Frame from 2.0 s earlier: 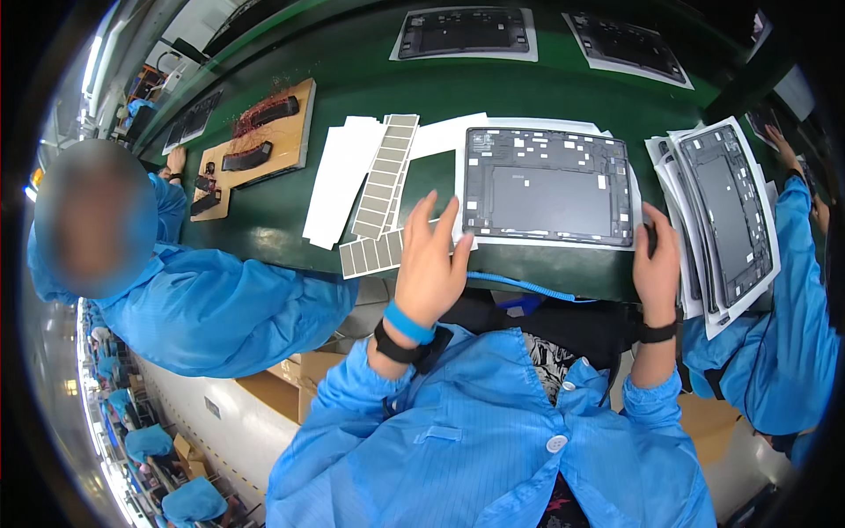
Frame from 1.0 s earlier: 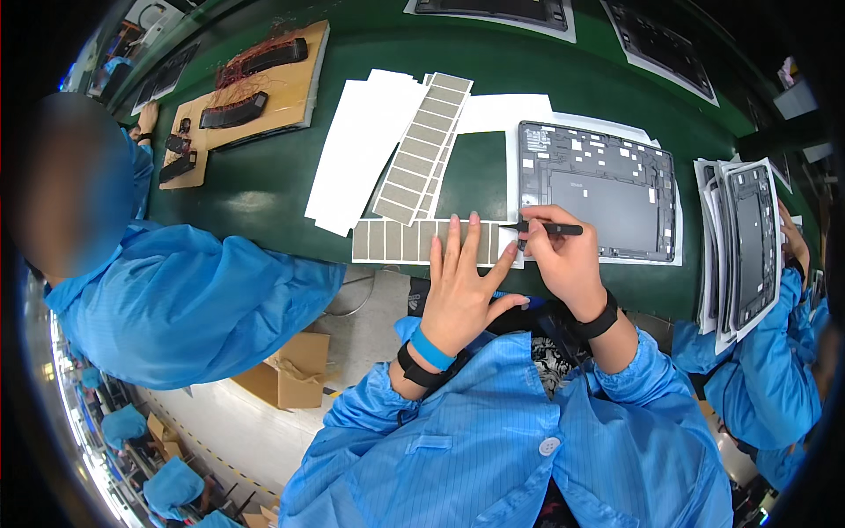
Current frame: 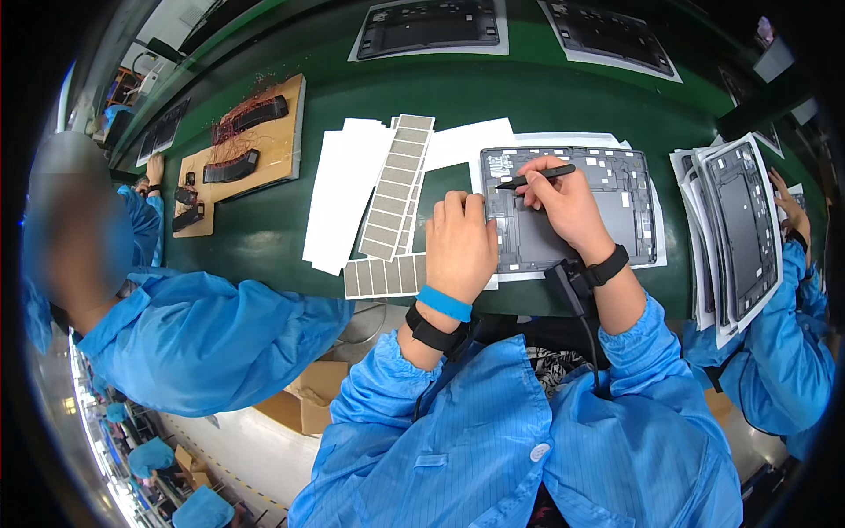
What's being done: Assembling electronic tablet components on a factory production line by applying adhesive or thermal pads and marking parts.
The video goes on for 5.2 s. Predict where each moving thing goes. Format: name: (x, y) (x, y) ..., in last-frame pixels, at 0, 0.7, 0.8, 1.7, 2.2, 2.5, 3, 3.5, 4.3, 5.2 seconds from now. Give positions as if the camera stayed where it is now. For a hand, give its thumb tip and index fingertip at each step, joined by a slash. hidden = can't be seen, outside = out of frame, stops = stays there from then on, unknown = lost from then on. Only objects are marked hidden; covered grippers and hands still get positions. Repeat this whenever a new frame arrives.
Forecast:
black tweezers: (536, 177) (571, 165) (547, 244) (545, 236) (543, 246) (541, 247) (567, 235) (502, 241) (678, 235) (700, 234)
left hand: (488, 223)/(480, 202) (500, 242)/(483, 201) (487, 311)/(475, 260) (487, 289)/(471, 256) (508, 281)/(498, 247) (516, 279)/(498, 242) (522, 284)/(498, 240) (505, 309)/(479, 264) (638, 263)/(641, 225) (636, 275)/(641, 234)
right hand: (527, 173)/(519, 176) (559, 165)/(548, 171) (534, 237)/(529, 241) (536, 226)/(526, 218) (530, 239)/(525, 234) (528, 240)/(525, 236) (548, 227)/(543, 227) (488, 239)/(486, 241) (671, 228)/(666, 219) (695, 223)/(687, 222)

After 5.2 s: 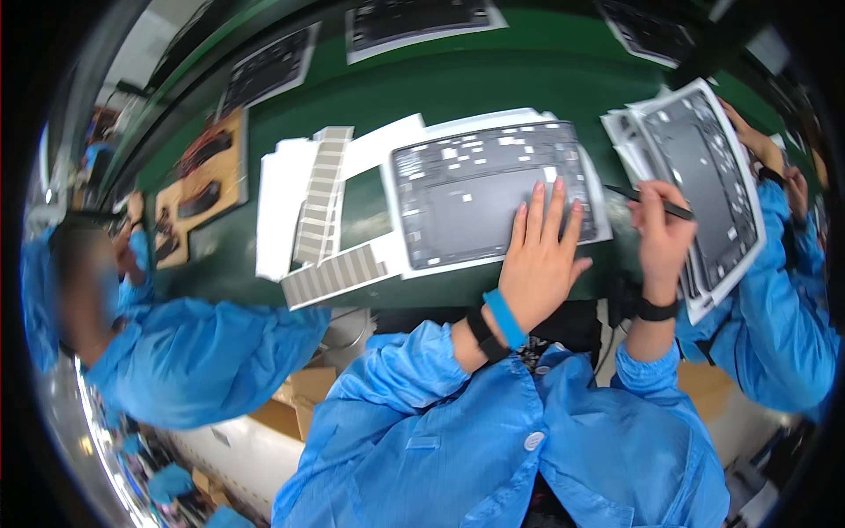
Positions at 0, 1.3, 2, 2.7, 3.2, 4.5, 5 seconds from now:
black tweezers: (650, 201) (620, 168) (634, 214) (634, 233) (627, 234) (645, 237) (694, 263)
tablet housing on white sheet: (491, 193) (491, 193) (495, 194) (435, 13) (484, 11) (467, 8) (467, 8)
tablet housing on white sheet: (420, 20) (420, 20) (420, 20) (420, 20) (420, 20) outside (466, 180)
left hand: (581, 253)/(579, 208) (583, 214)/(569, 170) (403, 208)/(390, 210) outside (424, 9)/(418, 3) (197, 24)/(207, 25) (351, 220)/(351, 198)
right hand: (642, 189)/(633, 188) (611, 161)/(606, 152) (635, 201)/(626, 193) (639, 227)/(629, 221) (634, 232)/(627, 225) (649, 229)/(640, 207) (710, 256)/(698, 223)

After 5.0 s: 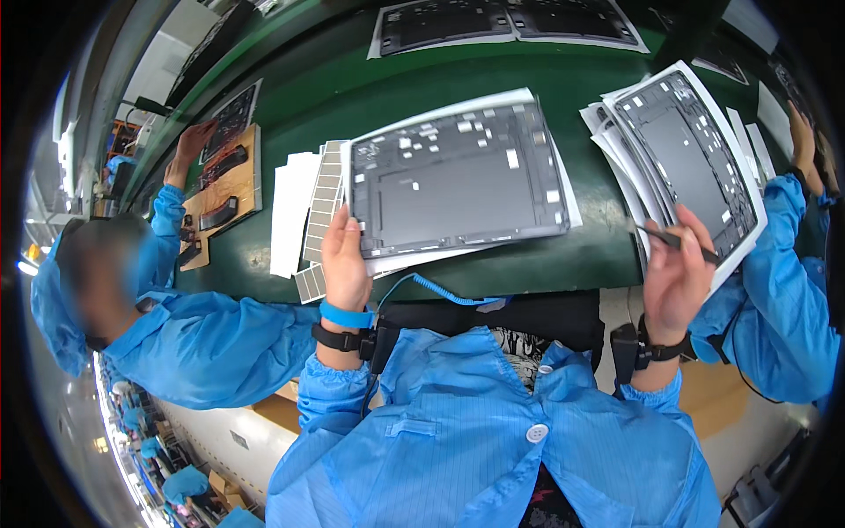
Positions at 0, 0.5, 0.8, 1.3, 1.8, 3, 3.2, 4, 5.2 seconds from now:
black tweezers: (676, 243) (596, 209) (594, 220) (589, 220) (615, 215) (445, 202) (438, 219) (440, 236) (416, 262)
strip of grey adhesive pads: (312, 284) (312, 284) (312, 284) (312, 284) (312, 284) (334, 278) (338, 279) (352, 278) (364, 276)
tablet housing on white sheet: (456, 181) (466, 197) stops
left hand: (351, 221)/(353, 202) (474, 246)/(465, 218) (549, 254)/(540, 214) (552, 256)/(542, 215) (500, 280)/(487, 232) (398, 273)/(374, 253) (418, 263)/(388, 238) (427, 271)/(398, 252) (405, 296)/(387, 262)
right hand: (692, 234)/(678, 202) (588, 202)/(581, 204) (582, 214)/(577, 213) (578, 215)/(577, 215) (616, 200)/(603, 200) (432, 196)/(429, 187) (424, 214)/(422, 208) (427, 234)/(426, 230) (403, 261)/(407, 262)

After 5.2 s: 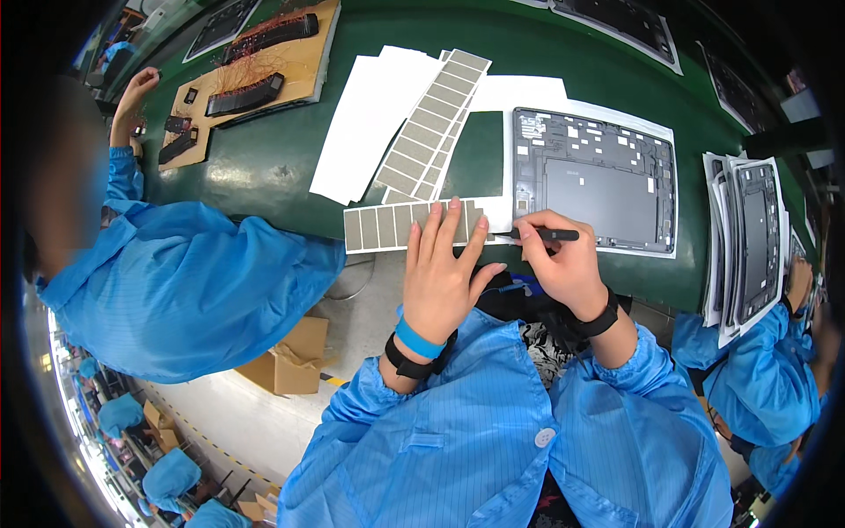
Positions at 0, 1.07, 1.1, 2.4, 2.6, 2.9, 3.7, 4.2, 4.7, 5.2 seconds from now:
black tweezers: (536, 234) (568, 143) (569, 142) hidden hidden hidden hidden hidden hidden (688, 244)
tablet housing on white sheet: (593, 181) (593, 181) (593, 181) (612, 161) (617, 161) (613, 133) (593, 82) (541, 7) outside outside
tablet housing on white sheet: (615, 22) (615, 22) (615, 22) (615, 22) (615, 22) outside outside hidden (592, 118) (597, 187)
left hand: (494, 266)/(487, 221) (526, 191)/(512, 150) (527, 191)/(514, 149) (539, 115)/(508, 106) (589, 35)/(577, 19) (557, 23)/(557, 9) outside unknown
right hand: (522, 227)/(520, 229) (559, 135)/(554, 139) (559, 134)/(554, 138) (640, 242)/(665, 206) (638, 238)/(663, 203) (634, 210)/(660, 176) (622, 148)/(646, 120) (583, 40)/(594, 24) (727, 215)/(695, 177) (677, 237)/(688, 210)

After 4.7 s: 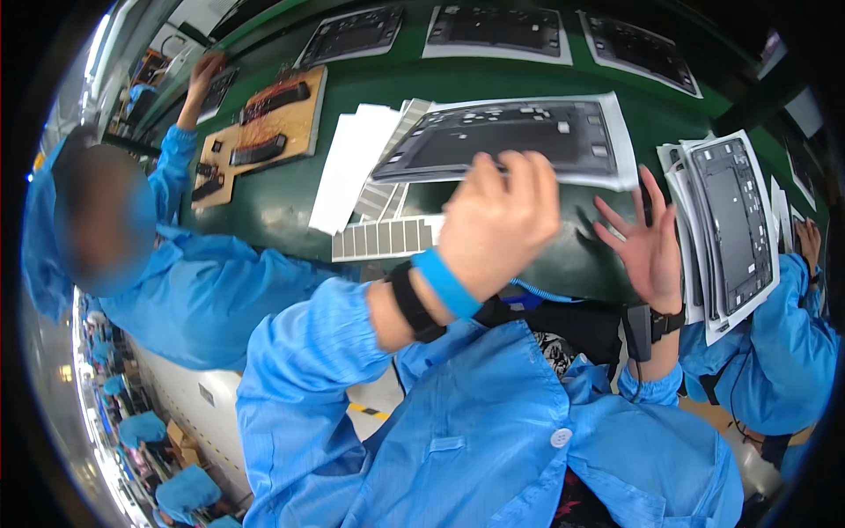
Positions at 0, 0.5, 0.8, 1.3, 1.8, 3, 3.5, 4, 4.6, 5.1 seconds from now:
black tweezers: hidden (653, 241) (593, 242) (472, 218) (519, 228) (471, 230) (517, 174) (513, 173) (511, 171) (474, 229)
tablet housing on white sheet: (502, 140) (541, 201) stops
left hand: (514, 190)/(519, 162) (557, 314)/(583, 290) (446, 279)/(436, 242) (454, 279)/(441, 239) (463, 261)/(447, 234) (477, 292)/(450, 240) (486, 226)/(462, 192) (483, 221)/(467, 183) (485, 220)/(466, 185) (476, 302)/(451, 249)
right hand: (675, 200)/(641, 170) (640, 236)/(648, 206) (613, 233)/(580, 216) (462, 215)/(460, 215) (511, 219)/(502, 214) (458, 225)/(455, 226) (514, 165)/(504, 167) (507, 167)/(498, 170) (510, 160)/(501, 165) (461, 226)/(465, 232)

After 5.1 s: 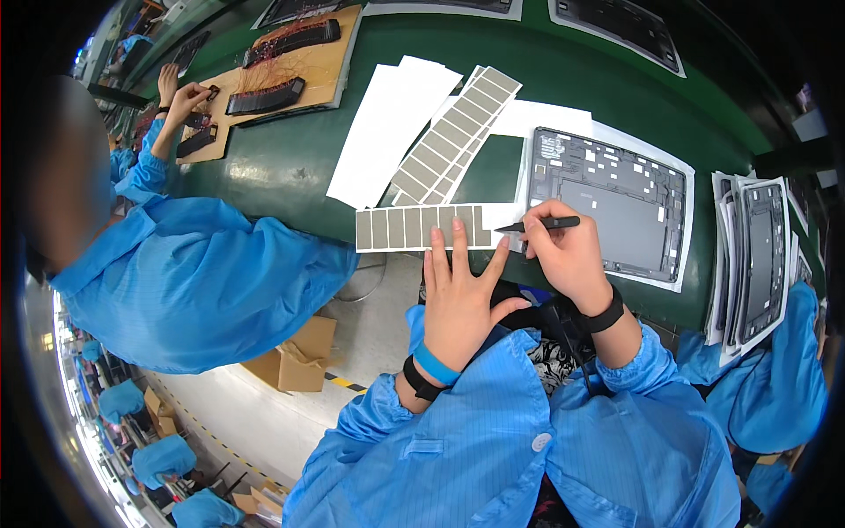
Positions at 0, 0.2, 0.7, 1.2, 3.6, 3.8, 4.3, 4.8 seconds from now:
black tweezers: (537, 224) (531, 234) (707, 270) (693, 264) hidden hidden hidden (689, 222)
strip of grey adhesive pads: (433, 227) (431, 229) (461, 236) stops
tablet housing on white sheet: (607, 205) (607, 205) (607, 205) (607, 205) (592, 39) (588, 19) (590, 6) (590, 6)
tablet housing on white sheet: (617, 26) (617, 26) (617, 26) (617, 26) outside outside (668, 215) (642, 221)
left hand: (525, 303)/(506, 242) (526, 302)/(506, 242) (613, 286)/(615, 261) (651, 288)/(660, 253) outside outside (500, 181)/(501, 167) (534, 222)/(529, 192)
right hand: (527, 219)/(526, 225) (519, 228)/(514, 224) (708, 260)/(700, 251) (689, 258)/(683, 252) (646, 107)/(647, 92) (640, 76)/(630, 58) (697, 207)/(687, 188) (685, 215)/(694, 189)

